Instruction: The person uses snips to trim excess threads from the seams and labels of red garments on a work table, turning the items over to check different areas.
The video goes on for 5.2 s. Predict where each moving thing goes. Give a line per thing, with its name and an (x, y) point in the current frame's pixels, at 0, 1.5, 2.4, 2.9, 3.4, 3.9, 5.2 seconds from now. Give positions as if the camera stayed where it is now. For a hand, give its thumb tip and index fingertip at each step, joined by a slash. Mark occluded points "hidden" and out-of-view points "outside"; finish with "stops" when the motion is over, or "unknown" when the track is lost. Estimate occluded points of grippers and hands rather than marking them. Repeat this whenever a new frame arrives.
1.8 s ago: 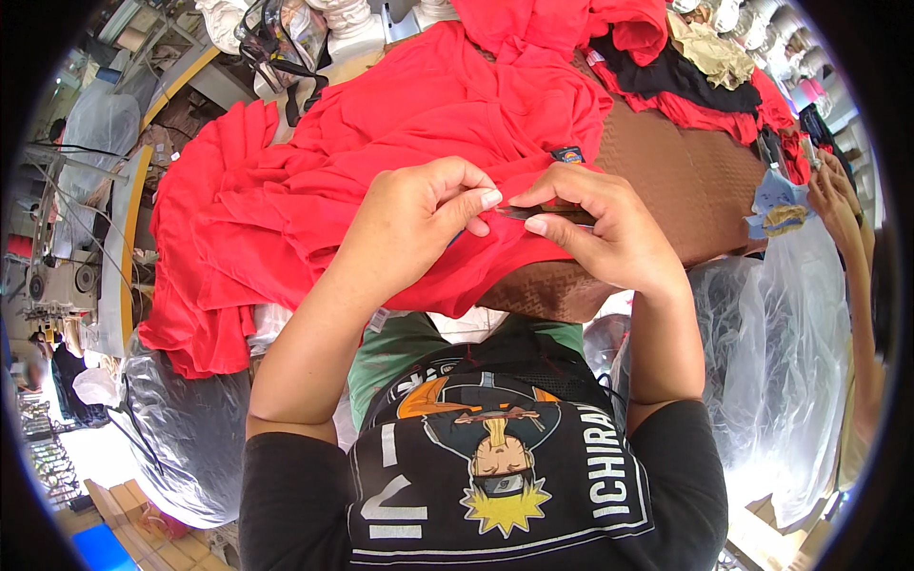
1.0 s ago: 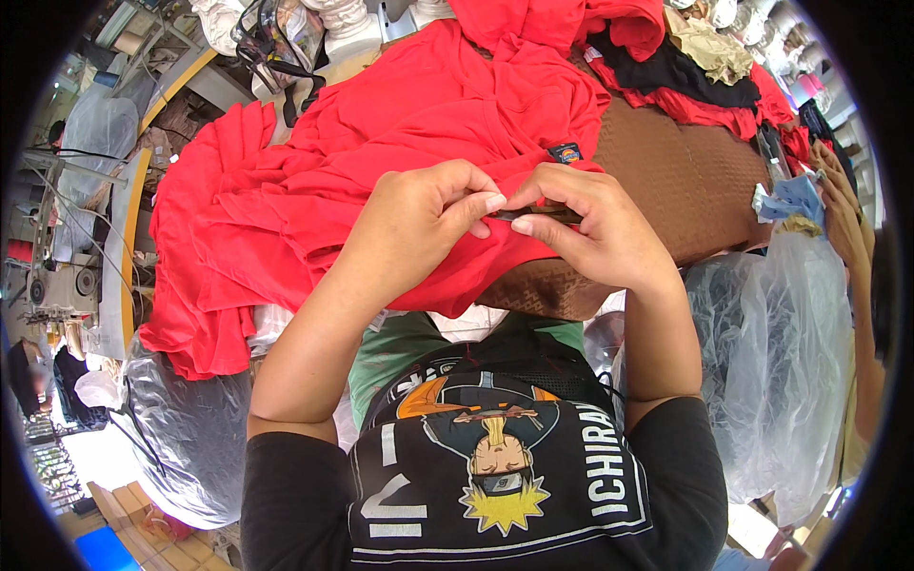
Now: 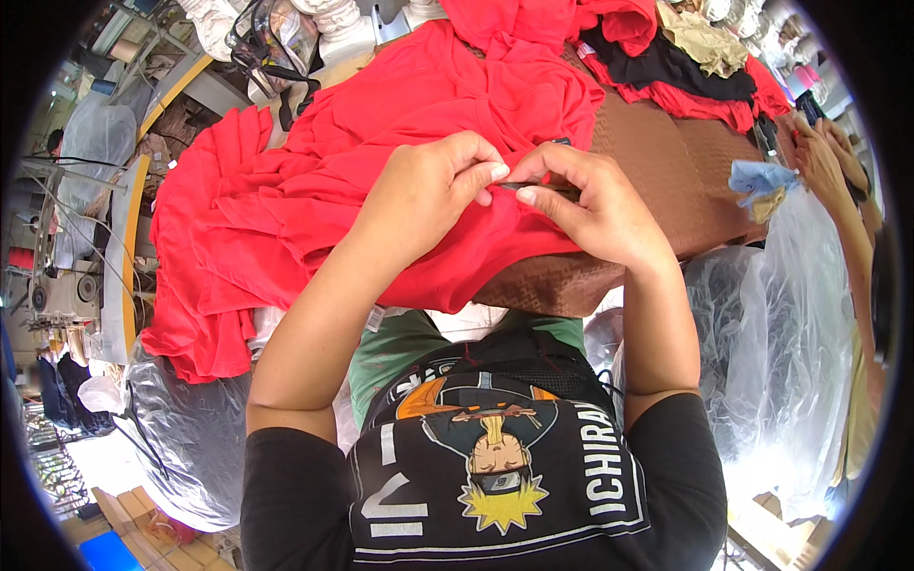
red T-shirt: (428, 143) (421, 165) (434, 139) (434, 133) (429, 135) (429, 138) (445, 108)
thread snips: (537, 187) (549, 183) (562, 190) (559, 201) (532, 210) (525, 209) (611, 156)
left hand: (498, 172)/(489, 175) outside (542, 285)/(565, 254) (479, 174)/(474, 175) (486, 177)/(480, 181) (487, 180)/(481, 186) (477, 341)/(487, 278)
right hand: (524, 197)/(521, 178) (500, 186)/(506, 189) (515, 190)/(523, 199) (519, 199)/(530, 196) (524, 223)/(523, 199) (519, 223)/(518, 203) (594, 167)/(601, 139)

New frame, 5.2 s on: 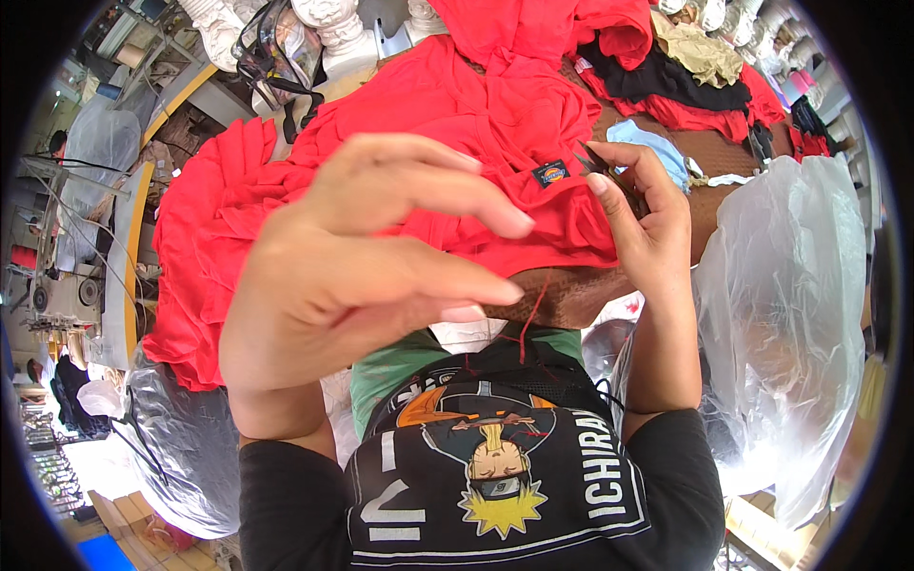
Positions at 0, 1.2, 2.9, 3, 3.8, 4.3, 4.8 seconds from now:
red T-shirt: (450, 128) (461, 192) (441, 163) (441, 164) (434, 165) (437, 158) (439, 155)
thread snips: (606, 170) (525, 199) (541, 214) (540, 216) (537, 241) (570, 204) (570, 210)
left hand: (480, 347)/(488, 288) (479, 179)/(481, 154) (490, 219)/(490, 202) (491, 221)/(491, 205) (491, 211)/(496, 213) (507, 276)/(509, 259) (495, 260)/(510, 224)
right hand: (590, 181)/(596, 154) (513, 205)/(520, 190) (507, 215)/(515, 193) (507, 218)/(514, 194) (526, 252)/(530, 227) (515, 216)/(507, 191) (520, 221)/(521, 200)

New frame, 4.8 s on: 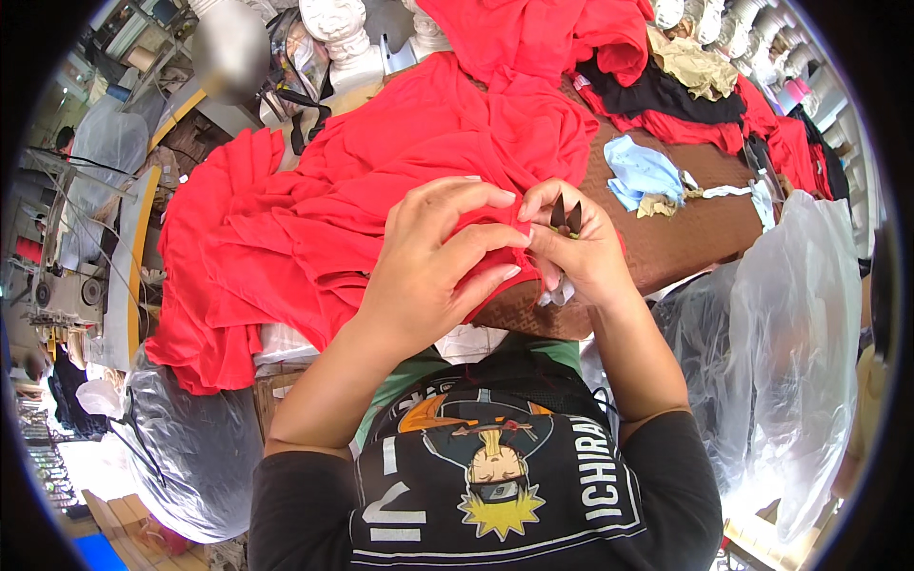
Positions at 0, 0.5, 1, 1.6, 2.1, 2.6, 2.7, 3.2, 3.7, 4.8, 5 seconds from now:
red T-shirt: (446, 168) (449, 171) (448, 171) (442, 184) (443, 187) (444, 188) (445, 186) (445, 181) (444, 187) (432, 197) (432, 197)
thread snips: (567, 221) (576, 217) (548, 252) (571, 230) (555, 266) (552, 272) (554, 270) (545, 263) (542, 269) (613, 162) (609, 190)
left hand: (496, 268)/(511, 234) (487, 237)/(496, 210) (488, 258)/(488, 237) (501, 254)/(503, 258) (507, 249)/(510, 252) (507, 251)/(507, 251) (508, 247)/(507, 248) (516, 240)/(506, 245) (515, 238)/(500, 240) (427, 335)/(439, 301) (398, 289)/(401, 266)
right hand: (521, 232)/(521, 212) (521, 226)/(516, 204) (518, 249)/(523, 247) (563, 252)/(568, 223) (545, 285)/(547, 256) (543, 291)/(544, 266) (543, 287)/(547, 262) (544, 277)/(550, 253) (544, 281)/(549, 260) (600, 161)/(611, 148) (602, 159)/(613, 138)

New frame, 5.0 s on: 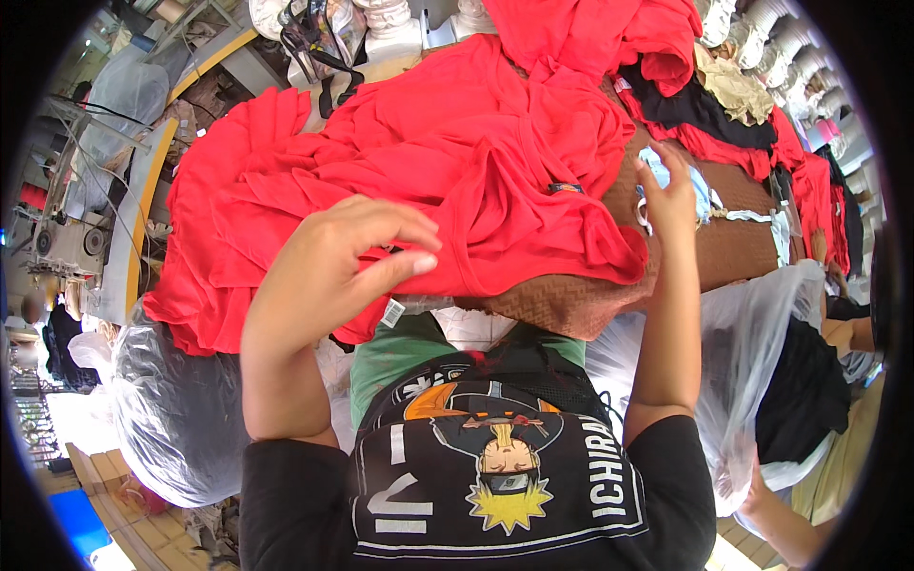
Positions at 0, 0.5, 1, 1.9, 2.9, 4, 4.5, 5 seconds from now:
red T-shirt: (468, 174) (457, 178) (471, 183) (460, 157) (456, 161) (467, 159) (469, 168) (406, 194)
thread snips: (641, 193) (641, 193) (641, 193) (661, 175) (540, 246) (546, 257) (659, 206) (589, 197)
left hand: (420, 269)/(425, 245) (493, 173)/(479, 145) (462, 169)/(466, 146) (483, 233)/(485, 202) (481, 244)/(490, 213) (479, 233)/(484, 206) (526, 299)/(537, 265) (399, 568)/(437, 561)
right hand: (633, 162)/(644, 142) outside outside (665, 175)/(667, 164) (536, 264)/(548, 229) (535, 254)/(543, 228) (631, 172)/(636, 149) (675, 524)/(665, 534)

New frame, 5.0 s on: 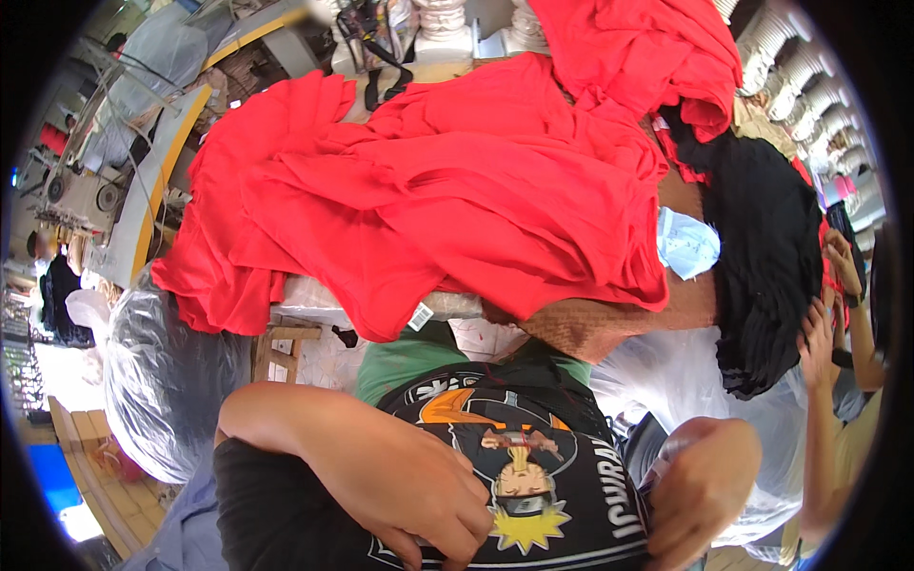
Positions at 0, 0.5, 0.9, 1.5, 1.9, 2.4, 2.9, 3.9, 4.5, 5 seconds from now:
red T-shirt: (486, 200) (492, 190) (530, 184) (539, 165) (533, 186) (534, 182) (414, 195) (512, 186) (530, 189) (530, 190)
thread snips: (638, 236) (586, 220) (685, 192) (651, 229) (576, 252) (581, 254) (598, 227) (596, 260) (558, 267) (574, 265)
left hand: (411, 570)/(448, 566) (422, 172)/(428, 152) (520, 217)/(524, 191) (524, 220)/(520, 204) (520, 221)/(518, 228) (519, 210)/(524, 216) (545, 222)/(541, 218) (531, 228)/(532, 231) (534, 229)/(533, 230) (540, 228)/(542, 226)
right hand: (665, 556)/(655, 564) (586, 228)/(591, 211) (682, 193)/(688, 181) (633, 226)/(633, 210) (541, 250)/(542, 240) (548, 246)/(553, 231) (565, 218)/(572, 220) (593, 272)/(596, 251) (564, 279)/(569, 264) (574, 278)/(582, 258)

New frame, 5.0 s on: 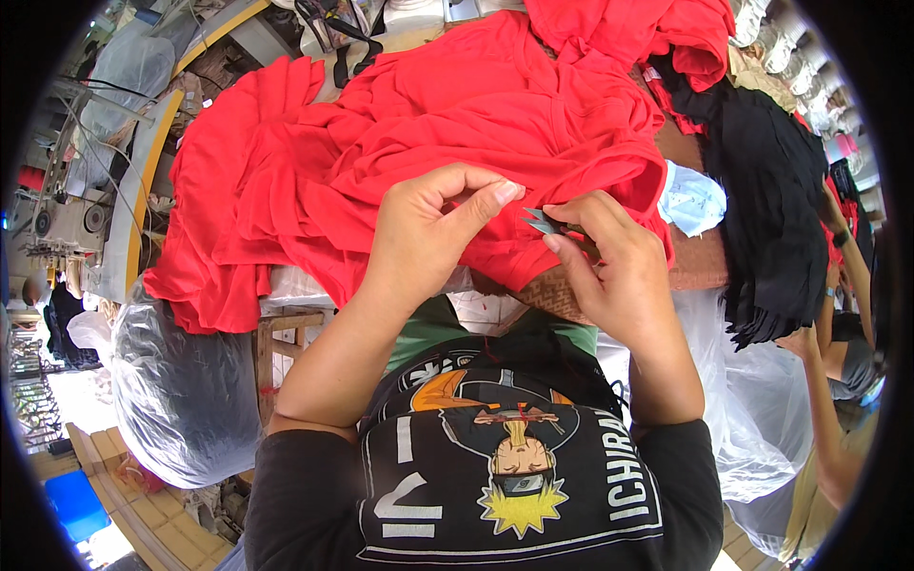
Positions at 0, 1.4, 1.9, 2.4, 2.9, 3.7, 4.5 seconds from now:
thread snips: (554, 226) (559, 241) (569, 229) (561, 215) (547, 260) (526, 238) (517, 241)
left hand: (507, 190)/(512, 188) (514, 224)/(508, 213) (486, 416)/(489, 350) outside (472, 237)/(484, 228) (477, 213)/(480, 215) (477, 213)/(479, 217)
right hand: (555, 240)/(560, 217) (562, 251)/(565, 235) (570, 242)/(574, 221) (571, 236)/(574, 201) (540, 260)/(532, 239) (528, 253)/(525, 227) (527, 252)/(518, 232)

